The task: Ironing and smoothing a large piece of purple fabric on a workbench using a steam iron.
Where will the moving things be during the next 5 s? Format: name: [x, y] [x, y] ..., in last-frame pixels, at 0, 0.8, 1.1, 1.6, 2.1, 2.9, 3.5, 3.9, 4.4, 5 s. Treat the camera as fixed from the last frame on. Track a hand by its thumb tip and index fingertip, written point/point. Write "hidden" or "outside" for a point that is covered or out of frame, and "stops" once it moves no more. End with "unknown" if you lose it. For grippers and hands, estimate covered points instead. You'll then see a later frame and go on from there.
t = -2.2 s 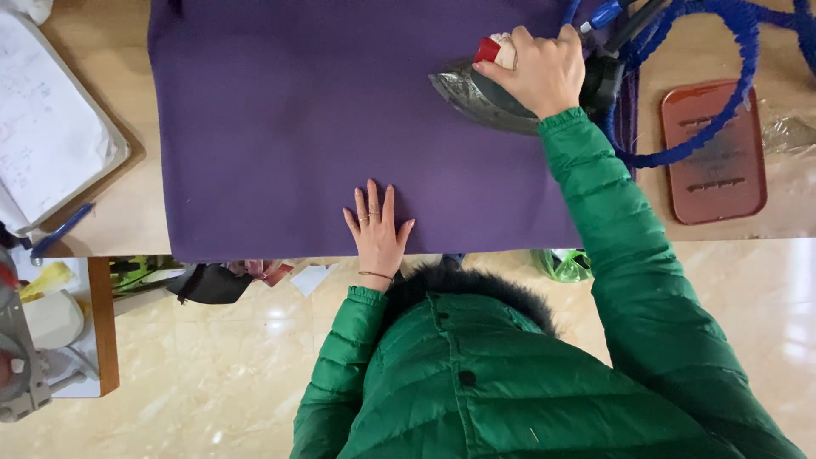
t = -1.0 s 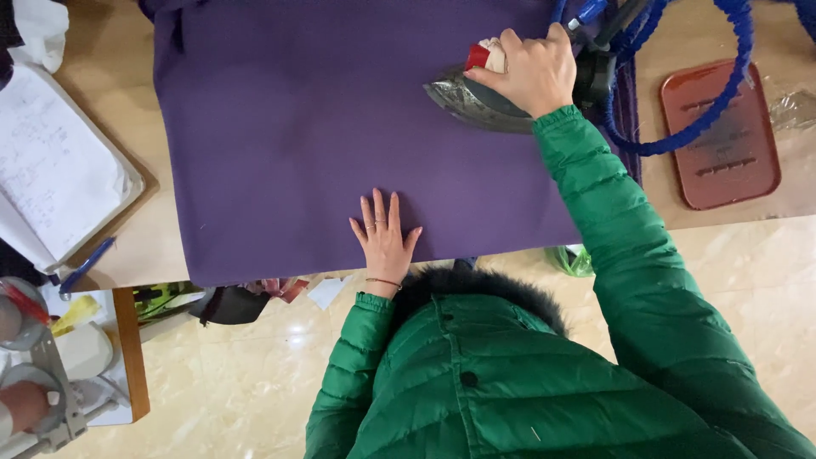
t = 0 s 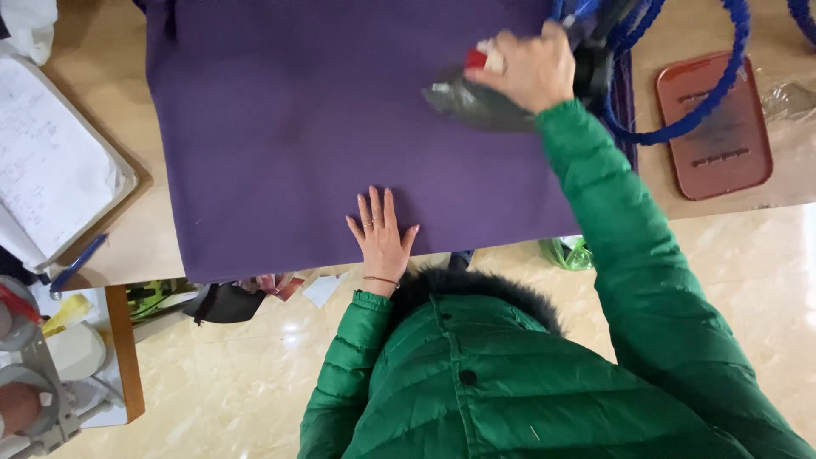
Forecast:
steam iron with blue hose: [518, 89] [525, 106] [520, 87] [520, 87] [521, 87] [521, 87] [521, 87] [518, 103] [481, 211] [410, 116]
left hand: [417, 223]/[387, 192] [410, 221]/[382, 190] [401, 215]/[376, 190] [398, 211]/[386, 190] [398, 211]/[386, 189] [399, 210]/[386, 188] [398, 210]/[386, 188] [412, 209]/[402, 185] [380, 204]/[372, 211] [351, 223]/[345, 226]
right hand: [464, 75]/[506, 54] [470, 94]/[515, 72] [469, 63]/[513, 46] [467, 66]/[514, 45] [467, 64]/[515, 44] [467, 65]/[513, 44] [468, 63]/[515, 46] [465, 88]/[507, 66] [429, 231]/[460, 203] [354, 114]/[391, 91]

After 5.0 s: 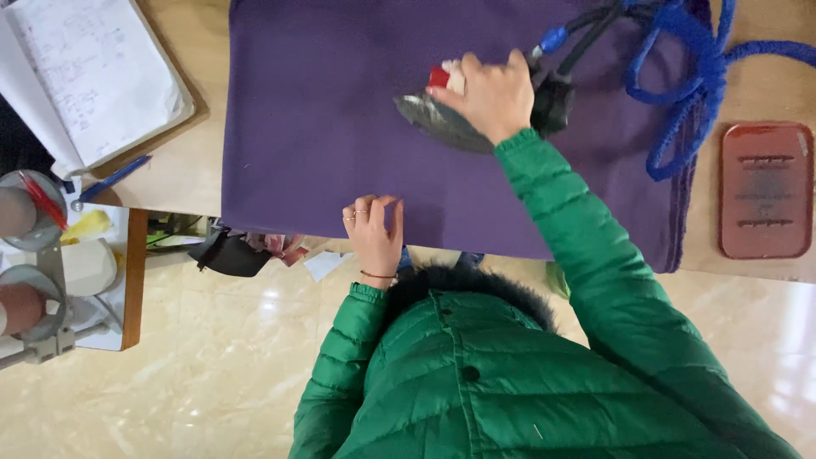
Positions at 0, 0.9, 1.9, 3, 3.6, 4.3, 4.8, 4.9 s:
steam iron with blue hose: [482, 110] [471, 122] stops

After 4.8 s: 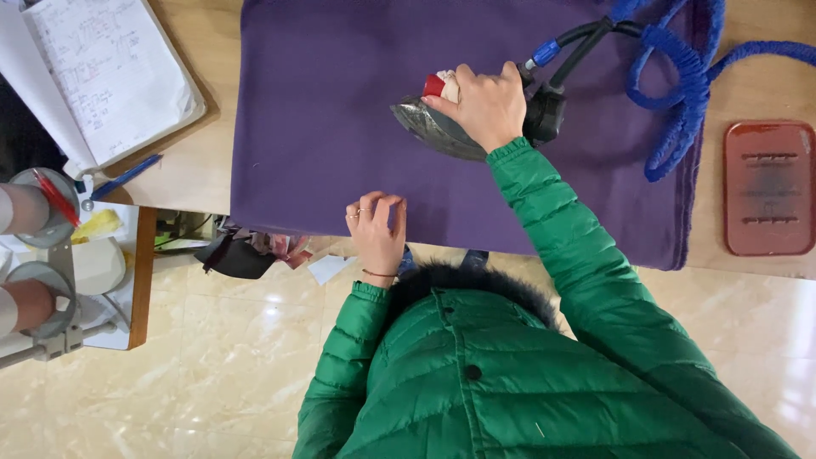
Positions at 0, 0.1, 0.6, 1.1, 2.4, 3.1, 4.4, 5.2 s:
steam iron with blue hose: [477, 119] [477, 119] [479, 120] [479, 118] [502, 156] [547, 211] [814, 242] outside
left hand: [399, 199]/[400, 202] [399, 200]/[400, 202] [400, 201]/[400, 203] [398, 201]/[397, 203] [419, 200]/[416, 203] [451, 197]/[448, 196] [508, 207]/[496, 173] [503, 206]/[490, 171]
right hand: [424, 98]/[467, 87] [424, 99]/[467, 87] [424, 99]/[470, 88] [425, 99]/[470, 87] [448, 141]/[486, 115] [493, 215]/[533, 195] [804, 228]/outside outside

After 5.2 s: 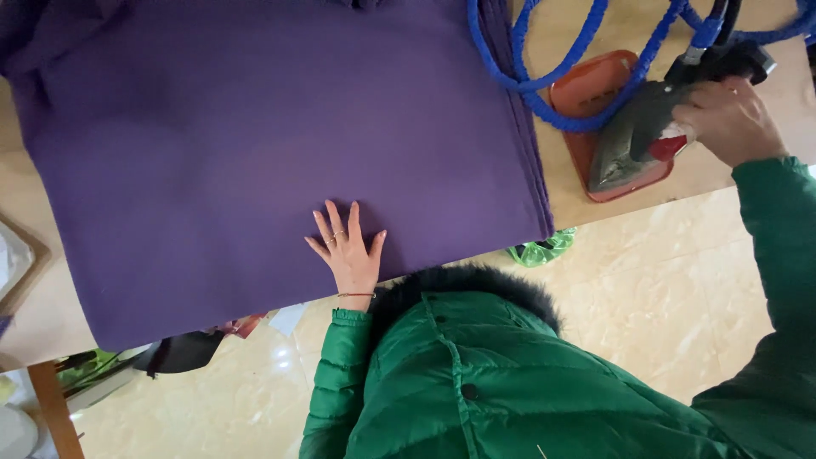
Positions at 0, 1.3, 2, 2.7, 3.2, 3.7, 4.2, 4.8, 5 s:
steam iron with blue hose: [663, 128] [590, 143] stops
large purple fabric: [283, 147] [275, 185] [264, 170] [243, 132] [285, 168] [297, 173] [282, 161] [294, 183] [318, 143]
left hand: [381, 231]/[353, 204] [133, 329]/[134, 329] [154, 260]/[98, 259] [47, 172]/[25, 151] [155, 311]/[166, 306] [178, 347]/[180, 334] [96, 360]/[109, 332] [40, 315]/[56, 305] outside
right hand: [687, 110]/[690, 121] [530, 208]/[544, 165] [447, 169]/[469, 111] [540, 62]/outside [542, 129]/[538, 128] [519, 173]/[521, 161] [600, 111]/[603, 111] [557, 110]/[563, 94] unknown

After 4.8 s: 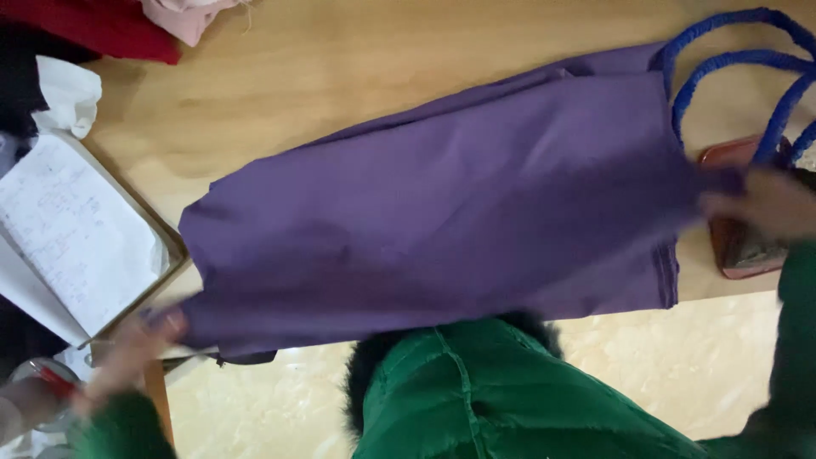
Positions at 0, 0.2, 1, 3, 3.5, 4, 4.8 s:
large purple fabric: [440, 210] [426, 161] [428, 182] [434, 174] [431, 175] [428, 176] hidden
left hand: [154, 296]/[164, 286] [76, 243]/[89, 231] [167, 268]/[170, 242] [170, 209]/[165, 214] unknown

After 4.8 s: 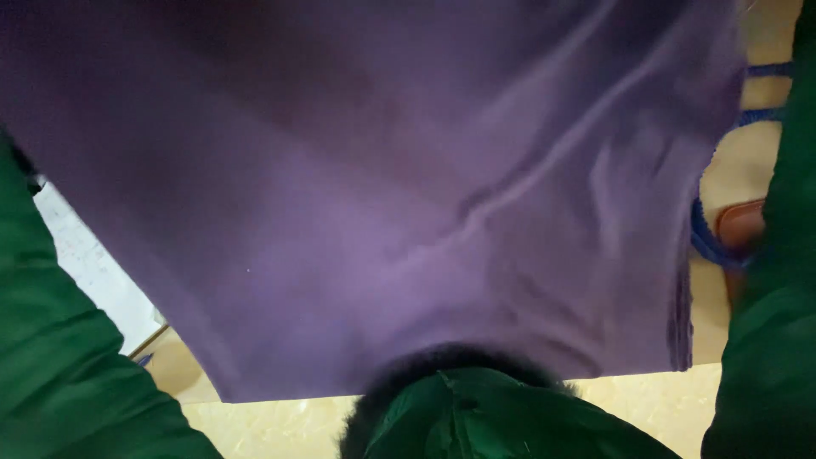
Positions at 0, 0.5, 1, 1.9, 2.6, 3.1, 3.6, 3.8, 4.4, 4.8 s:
large purple fabric: hidden hidden [426, 187] [434, 187] [443, 185] [429, 178] [433, 186] [440, 185] [432, 185] [430, 209]

